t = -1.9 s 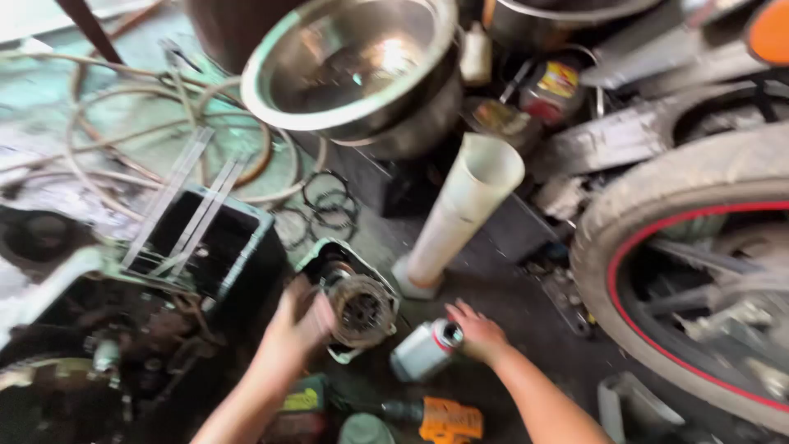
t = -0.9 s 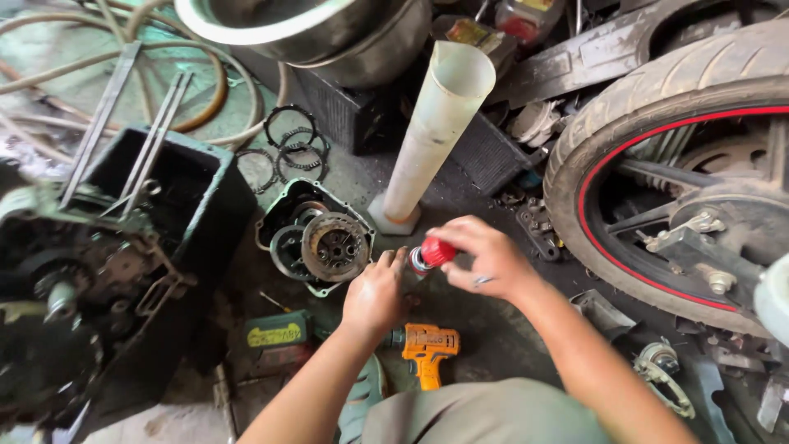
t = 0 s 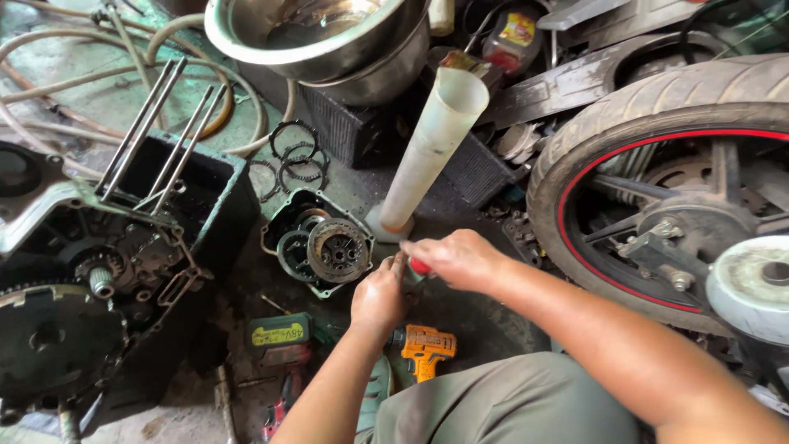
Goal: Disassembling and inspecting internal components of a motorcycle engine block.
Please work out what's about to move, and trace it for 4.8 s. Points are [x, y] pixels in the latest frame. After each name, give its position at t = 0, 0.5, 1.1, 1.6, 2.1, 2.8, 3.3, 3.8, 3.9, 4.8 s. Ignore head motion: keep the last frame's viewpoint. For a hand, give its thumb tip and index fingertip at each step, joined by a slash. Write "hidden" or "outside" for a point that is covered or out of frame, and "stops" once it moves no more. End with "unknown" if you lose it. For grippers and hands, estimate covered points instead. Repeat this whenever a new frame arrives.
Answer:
grey oil bottle: [412, 279] [409, 283] [412, 278] [416, 280] [426, 276] [504, 212] [517, 221] stops
red bottle cap: [419, 264] [432, 262] [443, 252] [442, 258] [442, 262] [547, 197] hidden hidden hidden [571, 207]
black clutch basket with ring gear: [49, 343] [49, 343] [49, 343] [49, 343] [49, 343] [49, 343] [49, 343] [68, 338] [66, 334] [67, 344]
left hand: [414, 299]/[401, 251] [417, 301]/[404, 248] [418, 299]/[409, 243] [418, 300]/[412, 248] [424, 290]/[421, 245] [328, 401]/[333, 355] outside [54, 364]/outside [48, 355]/outside outside
right hand: [423, 270]/[403, 241] [429, 282]/[423, 257] [420, 270]/[431, 246] [424, 276]/[435, 250] [433, 275]/[436, 246] [493, 204]/[493, 187] unknown

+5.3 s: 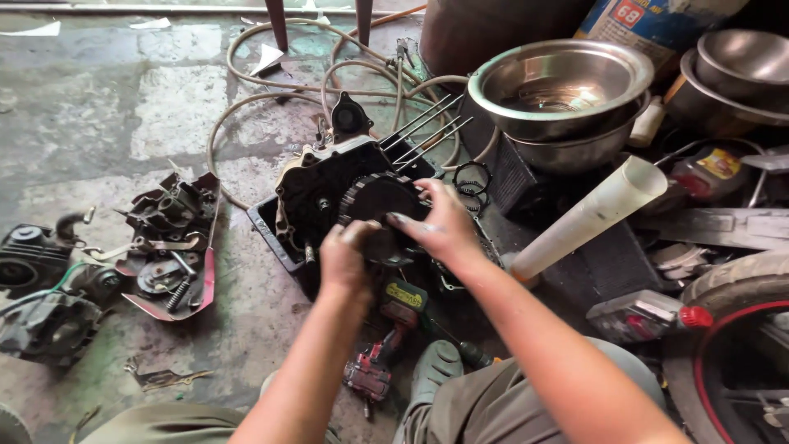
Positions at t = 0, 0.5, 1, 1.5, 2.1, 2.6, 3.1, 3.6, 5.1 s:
black clutch basket with ring gear: [381, 216] [418, 255] [417, 244] [421, 253] [391, 287] [406, 282] [520, 249] [517, 260] [510, 326]
left hand: [371, 224]/[372, 221] [407, 245]/[407, 254] [417, 233]/[414, 235] [420, 244]/[414, 247] [378, 267]/[377, 273] [415, 272]/[398, 272] [543, 274]/[499, 218] [539, 299]/[507, 203] [327, 226]/[317, 198]
right hand: [395, 218]/[419, 189] [437, 265]/[416, 250] [432, 257]/[431, 235] [430, 272]/[436, 250] [495, 204]/[494, 199] [461, 238]/[460, 233] [552, 240]/[520, 233] [564, 249]/[521, 237] [497, 317]/[520, 293]

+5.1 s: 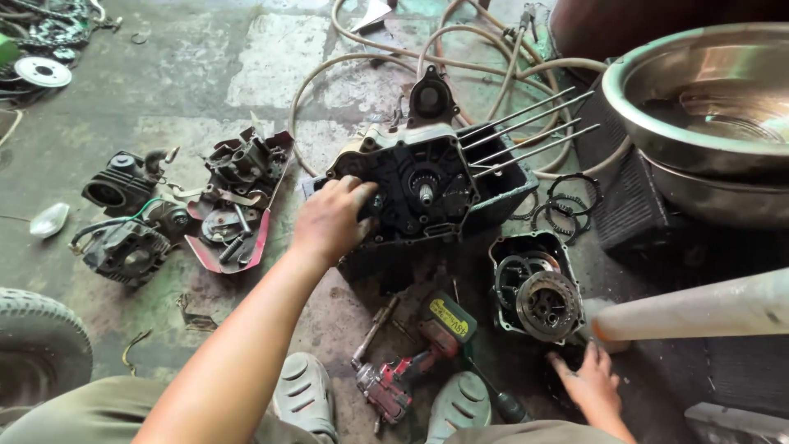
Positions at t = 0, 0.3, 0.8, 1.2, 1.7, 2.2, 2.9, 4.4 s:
small metal bushing: hidden [378, 197] [507, 305] [558, 298] [567, 256] [562, 261] hidden hidden
left hand: [374, 217]/[370, 183] [377, 214]/[376, 199] [508, 324]/[514, 292] [455, 355]/[461, 315] [376, 367]/[380, 327] [331, 263]/[337, 231] [367, 189]/[368, 187] [355, 194]/[364, 190]
right hand: [555, 361]/[594, 341] [597, 362]/[617, 343] [516, 320]/[496, 305] [556, 303]/[550, 286] [557, 261]/[565, 247] [557, 263]/[560, 253] [414, 298]/[413, 263] [370, 214]/[377, 193]

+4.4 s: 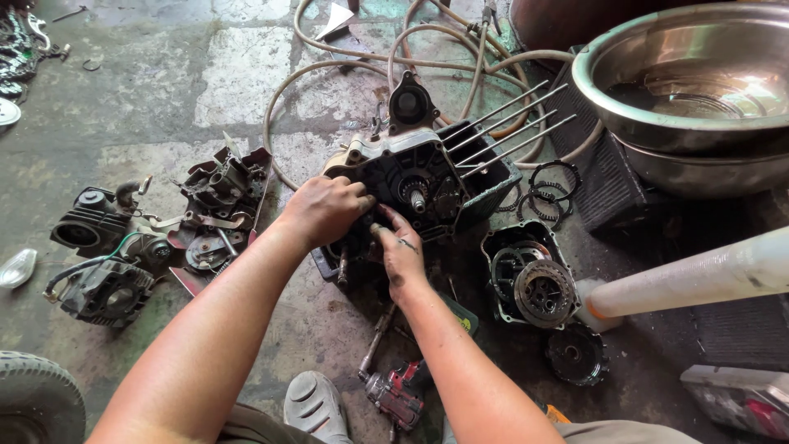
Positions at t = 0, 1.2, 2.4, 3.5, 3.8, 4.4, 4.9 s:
left hand: [356, 208]/[364, 203] [365, 206]/[363, 207] [364, 199]/[364, 199] [366, 214]/[364, 211] [370, 225]/[370, 211] [376, 222]/[371, 204] [359, 213]/[370, 205]
right hand: [373, 226]/[375, 204] [460, 296]/[467, 284] [424, 275]/[433, 249] [383, 214]/[385, 206] [382, 220]/[383, 210] [387, 212]/[386, 204] [384, 213]/[384, 204]

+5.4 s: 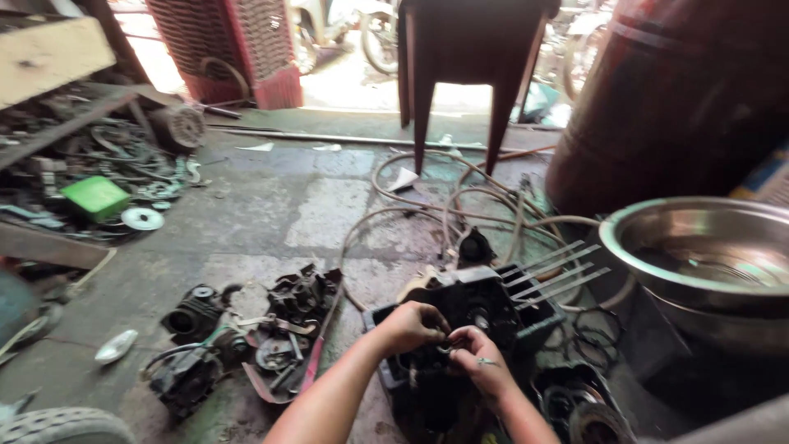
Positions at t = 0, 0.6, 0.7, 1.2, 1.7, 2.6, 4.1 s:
small metal collar ring: [446, 347] [490, 391] [525, 392] hidden hidden hidden hidden
left hand: [441, 341]/[444, 332] [485, 375]/[481, 357] [488, 364]/[479, 347] [449, 326]/[434, 316] [447, 325]/[437, 317] [417, 357]/[424, 355] [460, 372]/[440, 325]
right hand: [456, 347]/[455, 335] [501, 394]/[492, 380] [538, 393]/[529, 382] [574, 377]/[580, 367] [556, 353]/[559, 350] [471, 330]/[470, 325] [504, 356]/[497, 325]

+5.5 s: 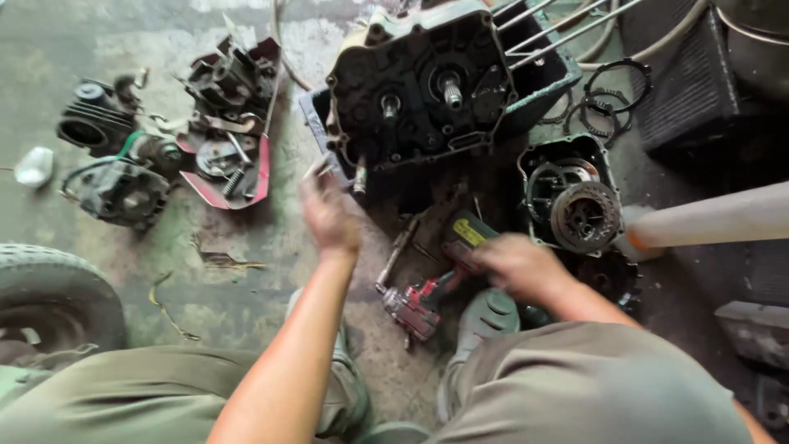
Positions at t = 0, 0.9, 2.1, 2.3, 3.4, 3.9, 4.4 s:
red cordless impact wrench: [435, 284] [435, 284] [438, 287] [448, 288] [653, 230] [686, 243] [660, 244]
steel socket bit: hidden [391, 264] [373, 343] [354, 279] [546, 82] [596, 117] [631, 78]
left hand: [339, 177]/[329, 162] [403, 286]/[392, 271] [386, 335]/[381, 336] [348, 273]/[360, 279] [492, 37]/[532, 28] [568, 49]/[618, 66] [569, 30]/[655, 82]
right hand: [499, 275]/[477, 252] [505, 296]/[491, 281] [444, 298]/[423, 284] [451, 309]/[429, 285] [610, 249]/[617, 192] [635, 238]/[639, 222] [675, 249]/[638, 192]

